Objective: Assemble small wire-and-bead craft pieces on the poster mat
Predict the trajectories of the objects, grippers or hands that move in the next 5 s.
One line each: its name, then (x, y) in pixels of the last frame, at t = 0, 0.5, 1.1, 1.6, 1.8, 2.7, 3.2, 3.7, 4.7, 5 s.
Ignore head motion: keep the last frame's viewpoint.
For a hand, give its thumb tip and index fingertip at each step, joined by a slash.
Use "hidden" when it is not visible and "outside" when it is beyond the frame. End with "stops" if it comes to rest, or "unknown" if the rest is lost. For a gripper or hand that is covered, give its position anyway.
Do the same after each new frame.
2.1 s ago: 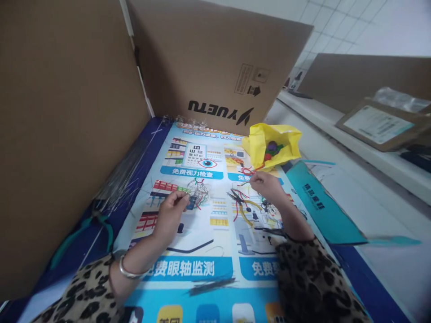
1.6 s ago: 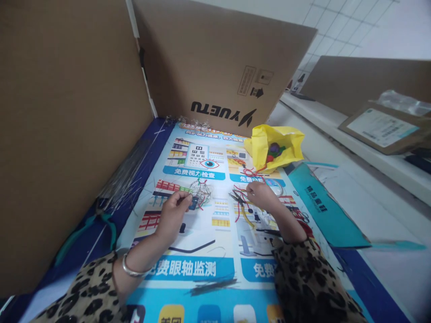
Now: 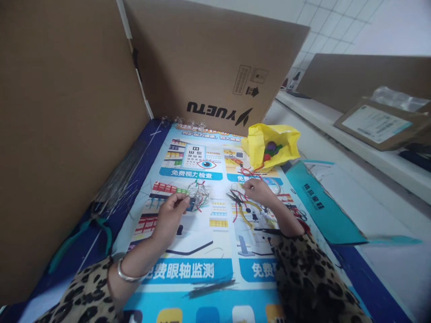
silver wire craft piece with colored strings: (197, 196) (197, 196) (197, 196) (198, 196) (197, 196) (201, 201) (203, 202) (199, 199) (202, 200) (203, 202)
left hand: (189, 199)/(188, 199) (190, 199)/(189, 199) (189, 199)/(189, 200) (190, 199)/(189, 200) (190, 199)/(189, 200) (198, 204)/(199, 206) (196, 203)/(195, 209) (195, 202)/(195, 207) (198, 205)/(198, 208) (198, 207)/(202, 206)
right hand: (247, 189)/(247, 192) (254, 183)/(257, 186) (254, 182)/(255, 186) (254, 181)/(253, 180) (255, 183)/(254, 181) (205, 205)/(205, 201) (212, 200)/(214, 196) (200, 210)/(201, 207) (210, 209)/(208, 213) (206, 208)/(202, 212)

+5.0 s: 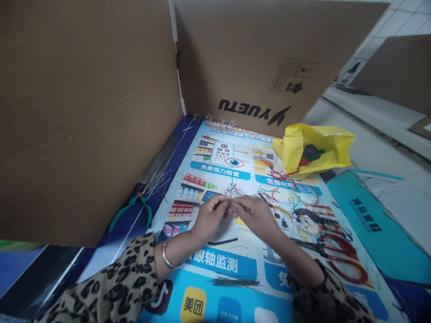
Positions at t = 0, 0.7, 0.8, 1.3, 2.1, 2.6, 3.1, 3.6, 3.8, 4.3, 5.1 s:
silver wire craft piece with colored strings: (232, 198) (232, 202) (233, 203) (231, 202) (230, 205) (230, 203) (229, 202) (231, 207) (230, 209) (230, 203) (228, 202)
left hand: (229, 202)/(232, 202) (226, 203)/(228, 206) (225, 202)/(226, 206) (231, 180)/(228, 191) (231, 196)/(233, 199) (231, 194)/(230, 195) (232, 190)/(225, 189) (227, 191)/(227, 191) (228, 190)/(228, 191) (226, 186)/(228, 190) (233, 186)/(230, 194)
right hand: (235, 204)/(230, 208) (237, 202)/(233, 206) (237, 199)/(234, 204) (235, 191)/(235, 198) (234, 195)/(238, 198) (238, 188)/(231, 187) (239, 191)/(235, 196) (240, 188)/(235, 192) (237, 188)/(231, 191) stops

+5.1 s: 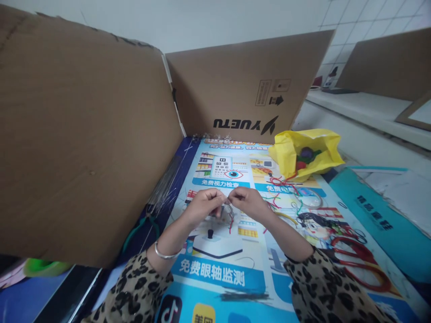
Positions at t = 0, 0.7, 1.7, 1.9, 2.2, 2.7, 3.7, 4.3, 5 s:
silver wire craft piece with colored strings: (225, 213) (224, 210) (225, 214) (222, 213) (221, 216) (223, 220) (213, 206) (233, 235) (235, 227)
left hand: (226, 197)/(225, 205) (219, 203)/(225, 205) (223, 204)/(221, 206) (225, 201)/(219, 201) (222, 202)/(219, 202) (223, 200)/(221, 203) (209, 189)/(204, 191) (226, 228)/(224, 225) (230, 233)/(233, 213)
right hand: (232, 199)/(231, 204) (229, 203)/(228, 209) (230, 201)/(228, 205) (230, 202)/(228, 207) (230, 200)/(228, 205) (228, 202)/(226, 205) (227, 212)/(228, 198) (244, 233)/(238, 221) (246, 231)/(246, 224)

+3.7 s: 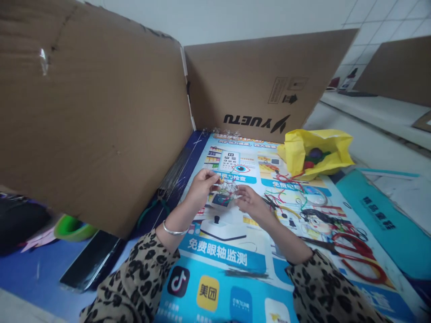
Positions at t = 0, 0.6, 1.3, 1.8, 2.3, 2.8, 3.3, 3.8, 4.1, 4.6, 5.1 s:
silver wire craft piece with colored strings: (223, 193) (242, 218) (242, 213) (240, 215) (239, 219) (237, 212) (237, 212) (239, 211) (240, 214) (242, 211) (238, 206)
left hand: (221, 177)/(216, 178) (237, 208)/(235, 206) (237, 217)/(241, 201) (240, 218)/(239, 203) (242, 227)/(243, 217) (230, 216)/(231, 209) (227, 212)/(225, 207) (226, 209)/(223, 207) (227, 218)/(223, 213) (229, 217)/(224, 205) (226, 203)/(221, 199)
right hand: (235, 200)/(236, 188) (251, 218)/(246, 207) (253, 217)/(253, 212) (248, 219)/(247, 215) (248, 219)/(248, 215) (252, 212)/(252, 210) (251, 214)/(251, 211) (252, 217)/(254, 211) (253, 219)/(255, 213) (254, 217)/(258, 212) (251, 216)/(258, 215)

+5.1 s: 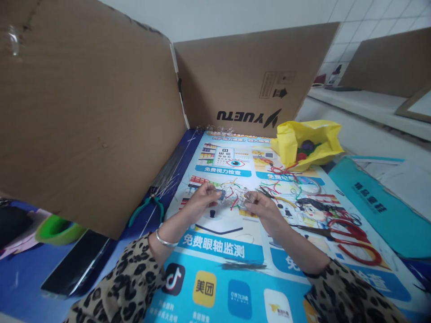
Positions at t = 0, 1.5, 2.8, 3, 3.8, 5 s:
silver wire craft piece with colored strings: (233, 196) (235, 201) (236, 204) (235, 205) (236, 202) (231, 200)
left hand: (221, 194)/(216, 191) (219, 197)/(216, 193) (228, 213)/(233, 195) (228, 216)/(235, 197) (224, 212)/(218, 208) (213, 198)/(217, 191)

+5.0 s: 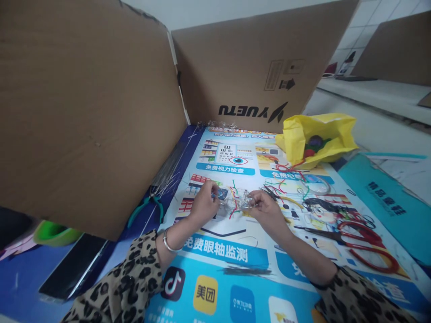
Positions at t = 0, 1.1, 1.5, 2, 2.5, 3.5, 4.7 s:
silver wire craft piece with colored strings: (233, 201) (236, 206) (238, 202) (237, 202) (236, 202) (224, 197) (226, 200)
left hand: (215, 198)/(218, 191) (223, 212)/(227, 210) (229, 209)/(231, 200) (223, 209)/(232, 202) (224, 203)/(224, 204) (209, 191)/(214, 183) (210, 192)/(219, 185)
right hand: (248, 208)/(253, 205) (247, 209)/(255, 208) (249, 208)/(256, 207) (248, 208)/(256, 206) (248, 210)/(255, 209) (246, 202)/(241, 188) (247, 199)/(240, 186)

